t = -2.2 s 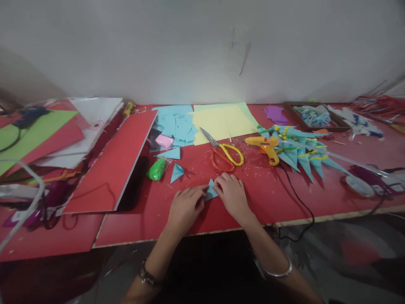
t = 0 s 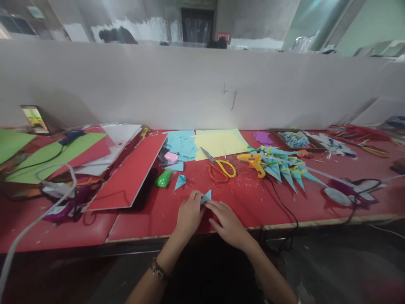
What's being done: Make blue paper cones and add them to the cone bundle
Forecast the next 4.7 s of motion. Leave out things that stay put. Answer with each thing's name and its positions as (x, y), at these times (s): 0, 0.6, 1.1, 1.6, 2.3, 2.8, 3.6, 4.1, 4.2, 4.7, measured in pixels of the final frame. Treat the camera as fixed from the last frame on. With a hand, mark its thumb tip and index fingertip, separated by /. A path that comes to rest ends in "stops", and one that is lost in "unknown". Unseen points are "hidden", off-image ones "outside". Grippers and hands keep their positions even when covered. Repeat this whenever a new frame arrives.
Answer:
light blue folded paper cone: (207, 198) (204, 198) (206, 199) (202, 187) (200, 186) (206, 187) (208, 170) (206, 163) (205, 164) (205, 170)
thin wooden stick: (224, 151) hidden hidden (205, 135) (220, 190) (226, 186) (225, 169) (220, 163) (219, 163) (222, 165)
left hand: (201, 205)/(204, 198) (202, 204)/(202, 203) (202, 204)/(202, 207) (196, 188)/(197, 185) (198, 188)/(197, 191) (205, 192)/(206, 193) (206, 175)/(205, 182) (203, 167)/(197, 175) (203, 167)/(197, 177) (202, 172)/(199, 181)
right hand: (211, 220)/(203, 205) (215, 146)/(211, 144) (215, 148)/(218, 146) (205, 141)/(203, 143) (219, 190)/(218, 195) (217, 190)/(218, 193) (209, 174)/(211, 177) (206, 169)/(209, 172) (206, 169)/(208, 172) (205, 172)/(207, 174)

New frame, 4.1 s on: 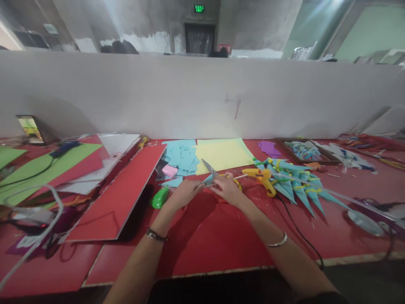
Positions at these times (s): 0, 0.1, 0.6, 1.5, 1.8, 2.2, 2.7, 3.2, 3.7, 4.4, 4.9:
light blue folded paper cone: (209, 180) (208, 182) (208, 189) (212, 189) (214, 191) (212, 190) (213, 187) (212, 186) (207, 182) (207, 182) (210, 185)
thin wooden stick: (225, 181) (224, 181) (228, 184) (229, 191) (230, 192) (228, 190) (226, 192) (226, 193) (233, 187) (228, 186) (219, 191)
left hand: (206, 185)/(199, 195) (205, 186)/(199, 197) (204, 191)/(201, 202) (207, 193)/(205, 190) (208, 194)/(204, 194) (206, 192)/(205, 194) (207, 189)/(204, 195) (205, 184)/(203, 199) (202, 181)/(202, 196) (203, 185)/(205, 199) (204, 188)/(204, 195)
right hand: (210, 187)/(213, 190) (209, 188)/(212, 190) (208, 192)/(210, 193) (212, 193)/(216, 194) (213, 193)/(215, 193) (210, 193)/(213, 193) (210, 192)/(210, 196) (209, 191)/(212, 192) (212, 189)/(209, 186) (209, 189)/(207, 190) (207, 192)/(207, 183)

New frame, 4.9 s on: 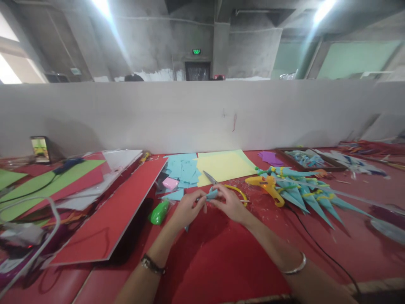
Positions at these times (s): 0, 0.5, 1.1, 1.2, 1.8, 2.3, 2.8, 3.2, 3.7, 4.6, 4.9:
light blue folded paper cone: (213, 194) (215, 197) (209, 202) (209, 204) (213, 198) (212, 200) (212, 200) (211, 201) (210, 198) (205, 201) (203, 201)
thin wooden stick: (223, 200) (230, 202) (235, 204) (237, 204) (227, 204) (237, 206) (236, 206) (228, 205) (238, 202) (237, 203) (235, 204)
left hand: (207, 198)/(207, 206) (207, 197)/(208, 203) (205, 191)/(211, 190) (205, 190)/(211, 190) (207, 198)/(198, 211) (206, 194)/(200, 209) (206, 192)/(198, 208) (207, 197)/(201, 205) (206, 192)/(199, 207) (203, 192)/(197, 206) (200, 190)/(198, 207)
right hand: (210, 201)/(210, 192) (210, 201)/(213, 206) (212, 202)/(205, 199) (212, 203)/(205, 200) (210, 202)/(215, 209) (212, 201)/(212, 207) (211, 202)/(209, 203) (210, 201)/(211, 210) (212, 199)/(210, 197) stops

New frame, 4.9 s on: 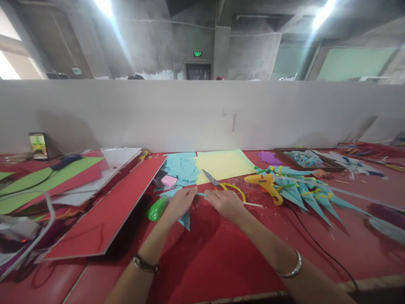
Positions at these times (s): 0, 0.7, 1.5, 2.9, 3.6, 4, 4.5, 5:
light blue folded paper cone: (201, 195) (208, 202) stops
light blue folded paper cone: (185, 220) (185, 220) (187, 191) (200, 186) (208, 190) (210, 190) (212, 192) (213, 196)
thin wooden stick: (233, 201) (233, 192) (218, 193) (229, 187) (225, 193) (224, 195) (221, 197) (219, 199)
left hand: (198, 187)/(196, 203) (192, 219)/(194, 201) (191, 189)/(195, 195) (199, 186)/(195, 199) (205, 192)/(208, 191) (202, 189)/(198, 202) (203, 186)/(198, 202) (207, 191)/(201, 210)
right hand: (207, 197)/(208, 195) (222, 190)/(212, 177) (214, 194)/(205, 188) (212, 191)/(210, 189) (209, 194)/(210, 201) (211, 194)/(210, 199) (211, 196)/(210, 204) (207, 200)/(204, 206)

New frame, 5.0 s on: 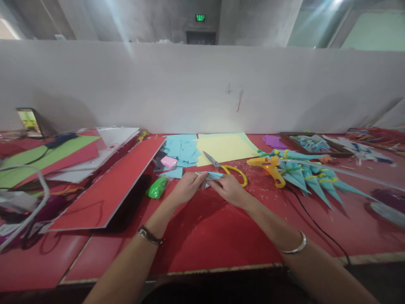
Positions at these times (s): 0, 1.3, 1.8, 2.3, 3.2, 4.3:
light blue folded paper cone: (207, 184) (212, 182) (199, 168) (203, 167) (204, 167) (199, 169)
light blue folded paper cone: (214, 176) (223, 162) (224, 162) (220, 166) (220, 165) (215, 171)
thin wooden stick: (220, 180) (230, 178) (230, 178) (227, 180) (224, 181) (219, 178)
left hand: (207, 172)/(201, 190) (206, 179)/(210, 180) (201, 168)/(199, 172) (206, 172)/(204, 172) (206, 169)/(204, 177) (198, 166)/(197, 159)
right hand: (207, 181)/(204, 187) (219, 167)/(217, 178) (219, 167)/(218, 177) (216, 170)/(214, 177) (217, 170)/(214, 173) (210, 176)/(211, 182)

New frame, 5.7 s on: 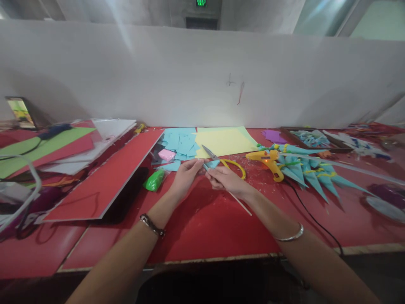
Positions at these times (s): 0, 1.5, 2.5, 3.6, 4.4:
thin wooden stick: (228, 191) (218, 183) (228, 192) (210, 179) (213, 179)
left hand: (204, 160)/(207, 163) (202, 165)/(207, 171) (207, 163)/(205, 174) (200, 159)/(206, 159) (206, 163)/(210, 163)
right hand: (207, 169)/(210, 180) (205, 177)/(209, 185) (206, 169)/(208, 180) stops

